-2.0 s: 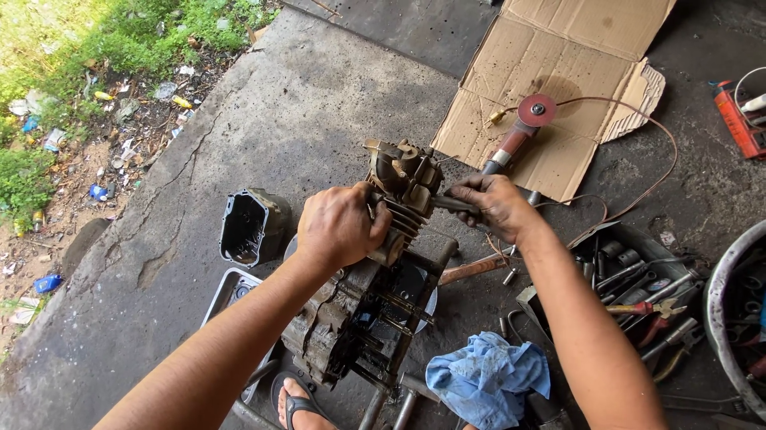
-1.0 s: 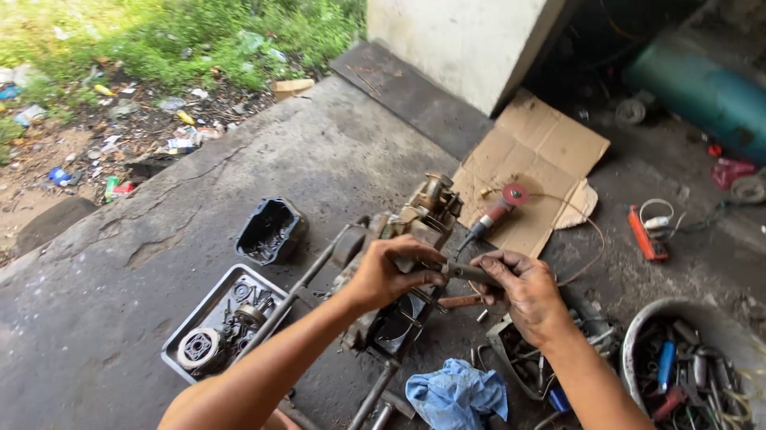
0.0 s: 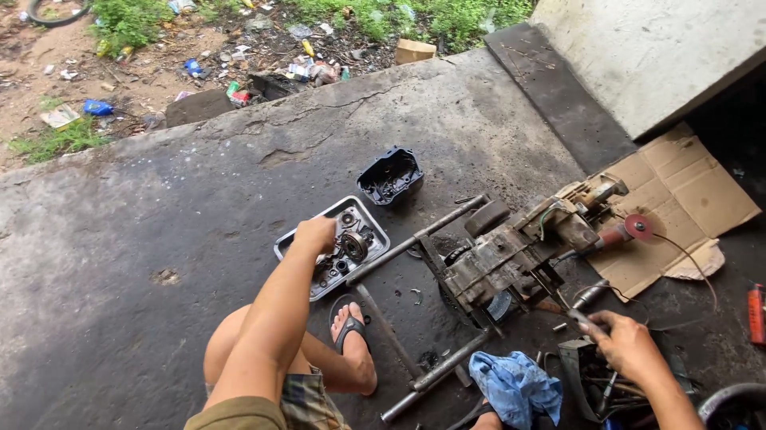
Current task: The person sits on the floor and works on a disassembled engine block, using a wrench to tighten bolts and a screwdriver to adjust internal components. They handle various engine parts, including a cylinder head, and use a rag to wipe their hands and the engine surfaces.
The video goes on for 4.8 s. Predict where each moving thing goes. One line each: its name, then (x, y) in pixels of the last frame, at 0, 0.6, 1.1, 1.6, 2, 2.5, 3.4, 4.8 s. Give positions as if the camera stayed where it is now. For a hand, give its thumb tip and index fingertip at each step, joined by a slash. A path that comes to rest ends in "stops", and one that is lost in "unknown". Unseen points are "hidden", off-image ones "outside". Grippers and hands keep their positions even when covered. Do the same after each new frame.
engine block with cylinder head: (527, 245) (527, 245) (513, 252) (514, 245) (523, 251) (527, 240) (499, 249) (467, 250)
L-shaped socket wrench: (595, 334) (578, 403) hidden hidden hidden hidden hidden hidden
left hand: (326, 245)/(329, 235) (437, 217)/(432, 210) (495, 205)/(474, 207) (509, 209)/(491, 210) (518, 214)/(493, 212) (511, 230)/(484, 239) (503, 282)/(499, 296) (528, 304)/(527, 306)
right hand: (582, 325)/(590, 318) (582, 369)/(597, 363) (575, 224)/(579, 241) (588, 213)/(576, 233) (599, 223)/(575, 236) (588, 199)/(571, 205) (524, 195)/(512, 199) (473, 195)/(472, 201)

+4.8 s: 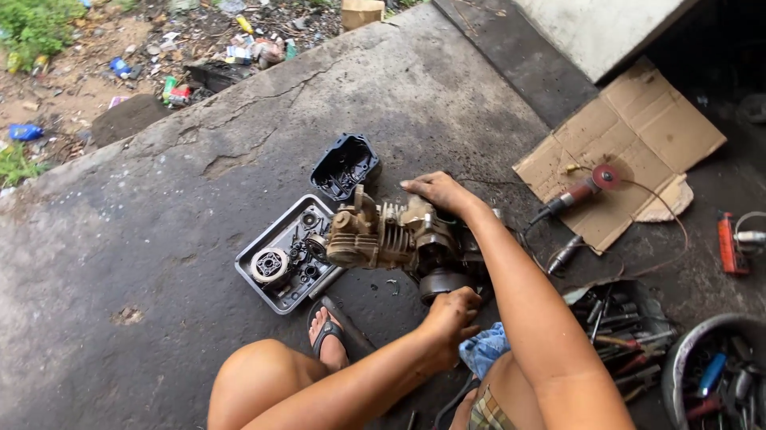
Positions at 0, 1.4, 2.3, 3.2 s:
engine block with cylinder head: (419, 239) (390, 208) stops
blue rag: (483, 349) (495, 342) (517, 347) outside
left hand: (472, 296)/(475, 296) (502, 301)/(522, 284) (523, 319)/(512, 320) (609, 392)/(596, 370)
right hand: (405, 185)/(410, 190) (498, 343)/(497, 332) (500, 360)/(501, 344) outside

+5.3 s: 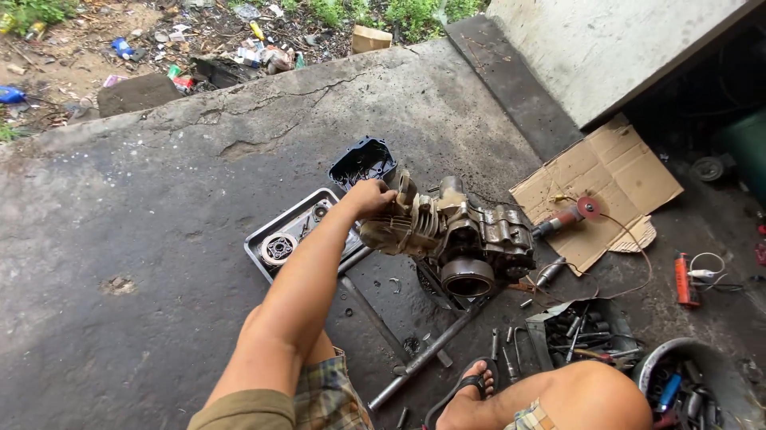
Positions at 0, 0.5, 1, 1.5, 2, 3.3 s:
engine block with cylinder head: (449, 233) (449, 226) (421, 221) stops
left hand: (397, 193)/(388, 191) (397, 186)/(384, 184) (363, 155)/(366, 144) (333, 159)/(337, 159) (383, 166)/(389, 162) (363, 167)/(370, 165)

